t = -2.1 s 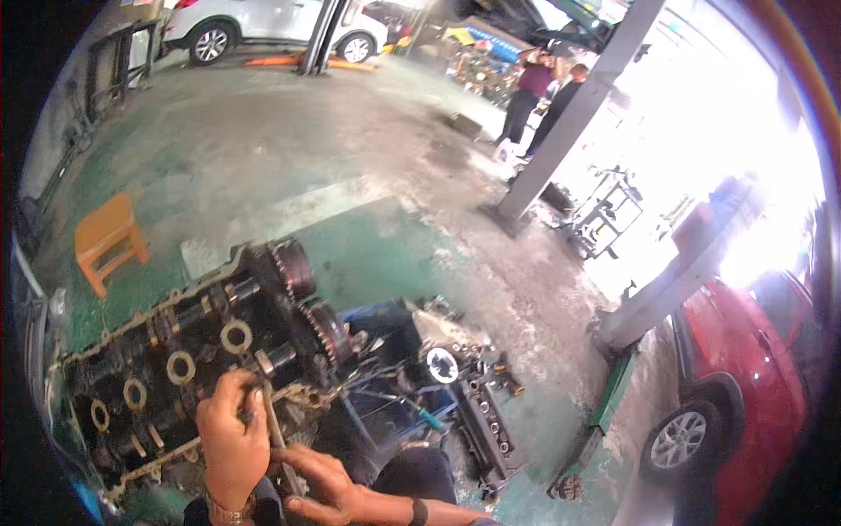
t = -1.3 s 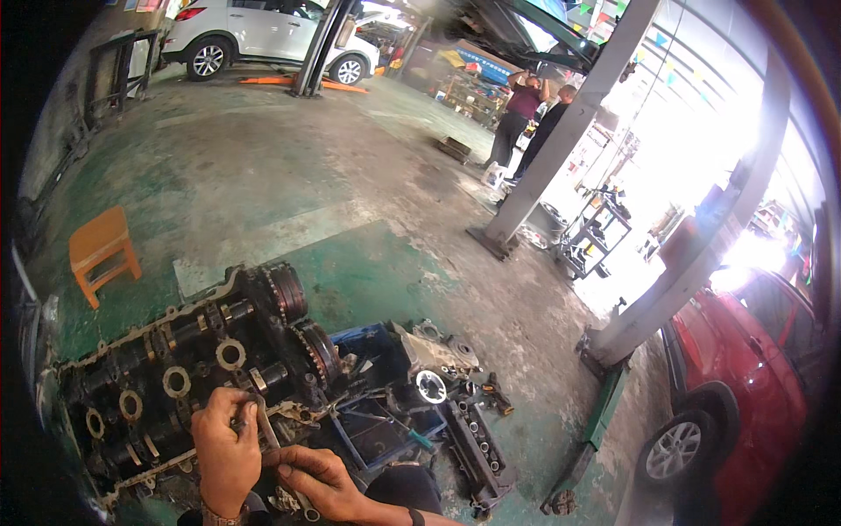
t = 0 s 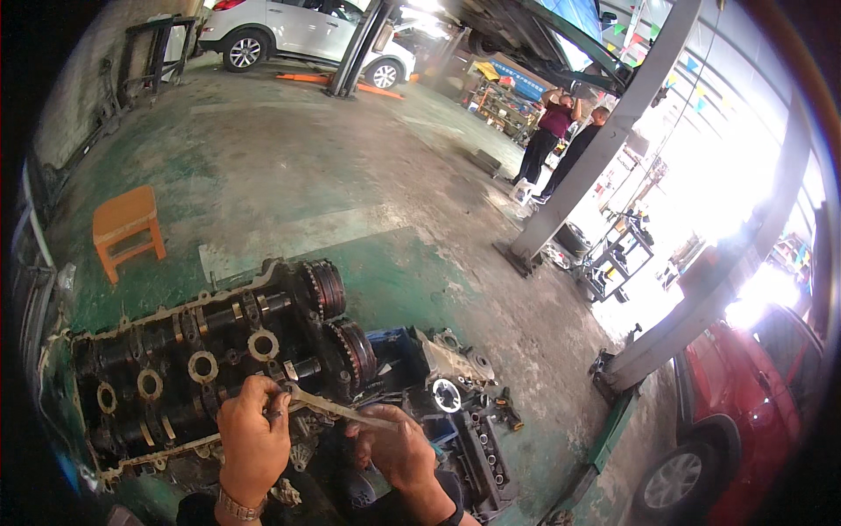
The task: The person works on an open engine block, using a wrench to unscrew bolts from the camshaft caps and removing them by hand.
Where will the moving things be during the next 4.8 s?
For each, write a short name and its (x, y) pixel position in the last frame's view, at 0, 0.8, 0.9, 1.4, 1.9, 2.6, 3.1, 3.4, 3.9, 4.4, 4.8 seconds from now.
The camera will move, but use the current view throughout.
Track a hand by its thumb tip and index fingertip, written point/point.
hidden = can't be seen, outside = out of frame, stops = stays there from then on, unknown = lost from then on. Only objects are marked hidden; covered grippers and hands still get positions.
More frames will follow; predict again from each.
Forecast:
silver combination wrench: (347, 412) (337, 419) (324, 427) (308, 430) (305, 442) (292, 448) (288, 450) (288, 447) (298, 444) (325, 436) (327, 439)
right hand: (409, 422)/(362, 408) (384, 446)/(358, 435) (353, 469)/(333, 449) (318, 477)/(308, 459) (307, 488)/(298, 472) (295, 492)/(282, 473) (279, 490)/(270, 477) (286, 487)/(277, 474) (302, 478)/(296, 472) (343, 455)/(337, 454) (341, 453)/(333, 430)

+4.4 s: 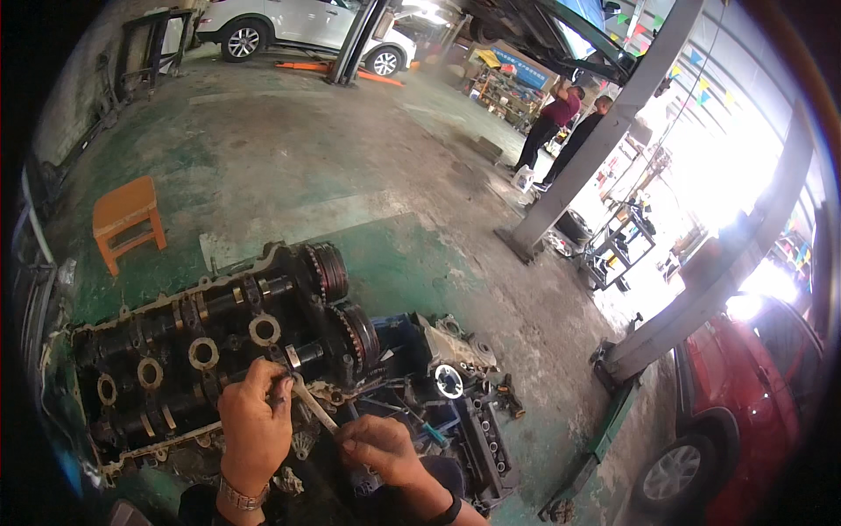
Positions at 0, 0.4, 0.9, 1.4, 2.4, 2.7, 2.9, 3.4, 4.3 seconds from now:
silver combination wrench: (327, 422) (329, 426) (306, 439) (278, 432) (277, 427) (295, 418) (311, 416) (336, 409) (293, 427)
left hand: (288, 380)/(282, 376) (286, 381)/(281, 375) (283, 381)/(280, 376) (282, 383)/(278, 378) (269, 388)/(267, 365) (256, 381)/(255, 364) (257, 379)/(257, 362) (261, 385)/(256, 362) (275, 387)/(271, 365)
right hand: (346, 442)/(340, 440) (343, 440)/(335, 416) (307, 459)/(311, 458) (275, 458)/(280, 448) (267, 447)/(276, 441) (295, 443)/(292, 435) (322, 433)/(307, 413) (365, 412)/(336, 399) (296, 455)/(292, 424)

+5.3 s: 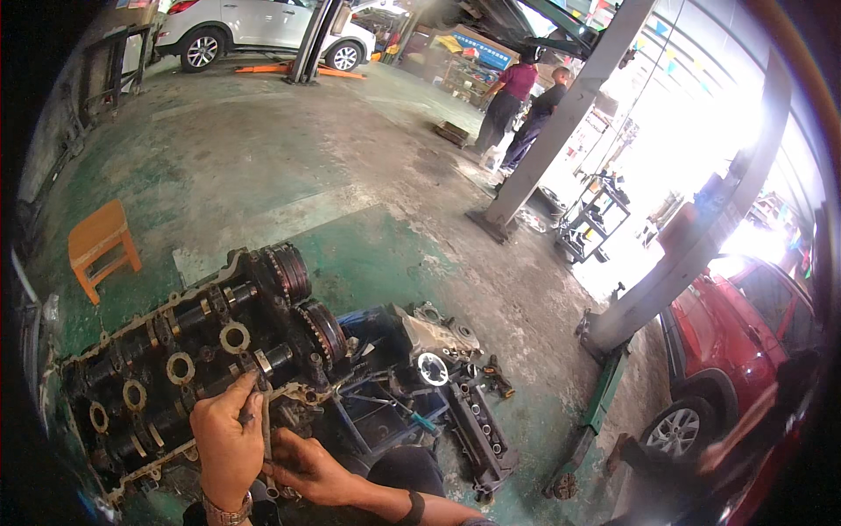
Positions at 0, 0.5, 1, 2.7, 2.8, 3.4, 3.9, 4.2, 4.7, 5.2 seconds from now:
silver combination wrench: (267, 438) (255, 433) (248, 433) (293, 427) (292, 427) (261, 436) (255, 434) (252, 439) (291, 428) (304, 430)
left hand: (259, 398)/(253, 377) (249, 398)/(241, 374) (239, 389)/(234, 365) (251, 390)/(252, 375) (251, 391)/(252, 376) stops
right hand: (266, 464)/(270, 452) (250, 462)/(248, 440) (257, 458)/(258, 440) (310, 451)/(300, 423) (306, 453)/(298, 424) (261, 468)/(259, 434) (254, 466)/(247, 437) (250, 465)/(240, 437) (294, 443)/(280, 424) (311, 439)/(294, 425)

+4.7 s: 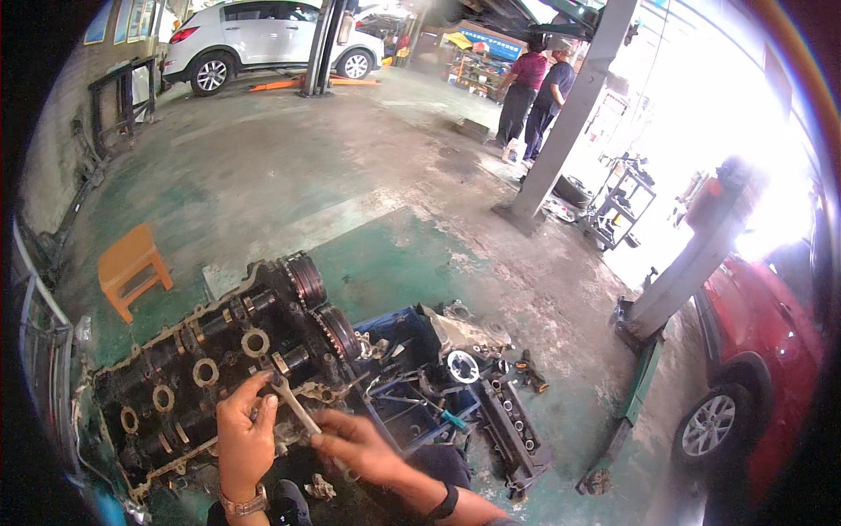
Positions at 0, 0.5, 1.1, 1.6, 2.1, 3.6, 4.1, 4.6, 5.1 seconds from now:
silver combination wrench: (311, 426) (324, 428) (282, 434) (273, 435) (285, 436) (334, 419) (304, 440) (298, 435) (337, 417)
dark hex-head camshaft cap bolt: (277, 380) (285, 384) (273, 384) (272, 384) (283, 379) (298, 374) (290, 381) (287, 375) (296, 375)
left hand: (271, 395)/(269, 374) (273, 397)/(269, 376) (266, 399)/(267, 378) (265, 395)/(265, 377) (277, 400)/(274, 378) (284, 404)/(280, 378) stops
right hand: (313, 440)/(302, 423) (329, 436)/(315, 423) (284, 448)/(281, 426) (268, 447)/(271, 424) (278, 451)/(279, 431) (334, 425)/(321, 408) (298, 444)/(297, 424) (294, 436)/(288, 418) (342, 422)/(329, 407)

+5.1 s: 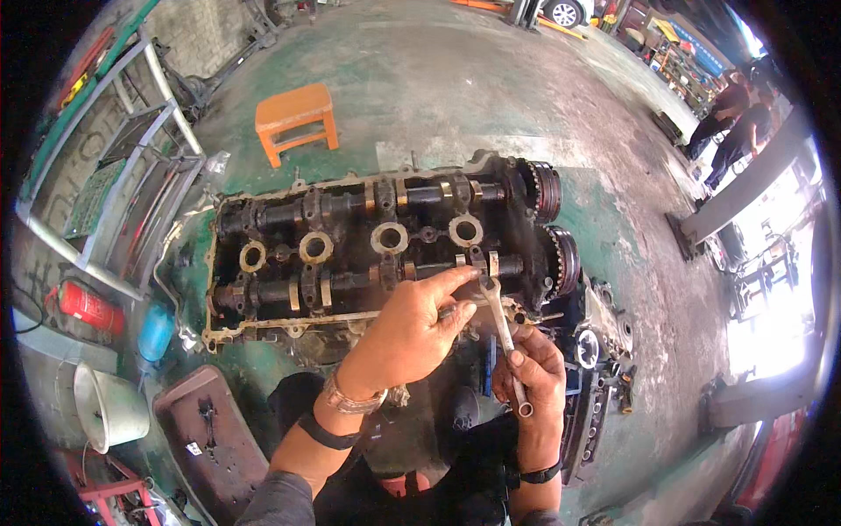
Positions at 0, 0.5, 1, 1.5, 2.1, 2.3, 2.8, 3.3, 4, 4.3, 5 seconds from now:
silver combination wrench: (507, 345) (470, 354) (467, 350) (503, 340) (489, 357) (510, 337) (502, 349) (457, 349) (486, 341) (509, 337) (493, 352)
dark steel bolt: (447, 310) (447, 311) (449, 312) hidden hidden hidden (460, 309) (447, 310) (442, 300) (429, 306) (427, 305)
left hand: (469, 309)/(474, 275) (473, 308)/(472, 275) (473, 307)/(473, 279) (500, 303)/(504, 270) (490, 304)/(496, 269) (482, 305)/(487, 271) (472, 310)/(476, 276) (468, 304)/(473, 273) (471, 301)/(477, 267) (465, 306)/(465, 276) (456, 306)/(459, 277)
right hand: (513, 352)/(502, 330) (466, 364)/(470, 336) (460, 358)/(468, 331) (488, 329)/(503, 303) (488, 342)/(487, 321) (512, 337)/(508, 326) (501, 346)/(499, 328) (455, 341)/(460, 318) (487, 332)/(479, 314) (540, 342)/(503, 320) (488, 376)/(494, 332)

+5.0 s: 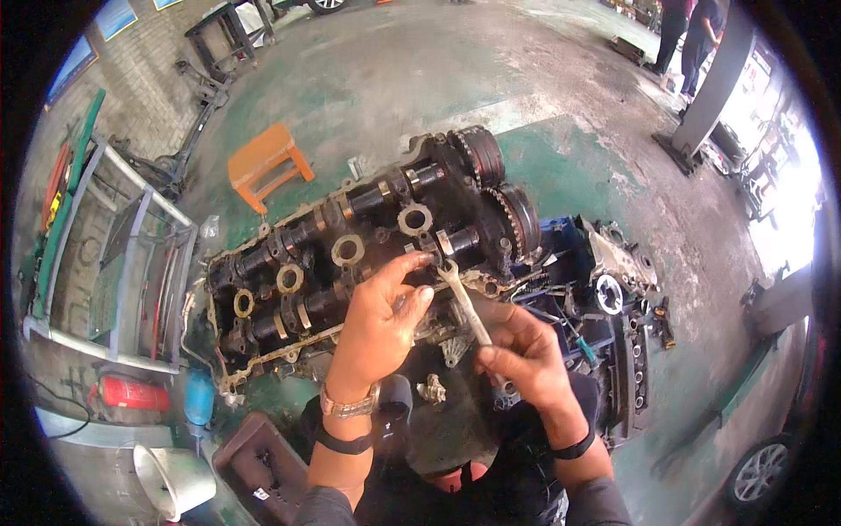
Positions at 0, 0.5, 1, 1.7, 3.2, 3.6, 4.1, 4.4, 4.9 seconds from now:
silver combination wrench: (478, 329) (440, 331) (446, 330) (428, 322) (467, 325) (453, 331) (432, 333) (421, 332) (417, 331)
right hand: (478, 354)/(476, 309) (436, 360)/(444, 322) (438, 356)/(455, 316) (418, 354)/(427, 317) (473, 333)/(461, 308) (450, 350)/(451, 318) (423, 355)/(425, 331) (409, 345)/(421, 332) (406, 342)/(414, 317)

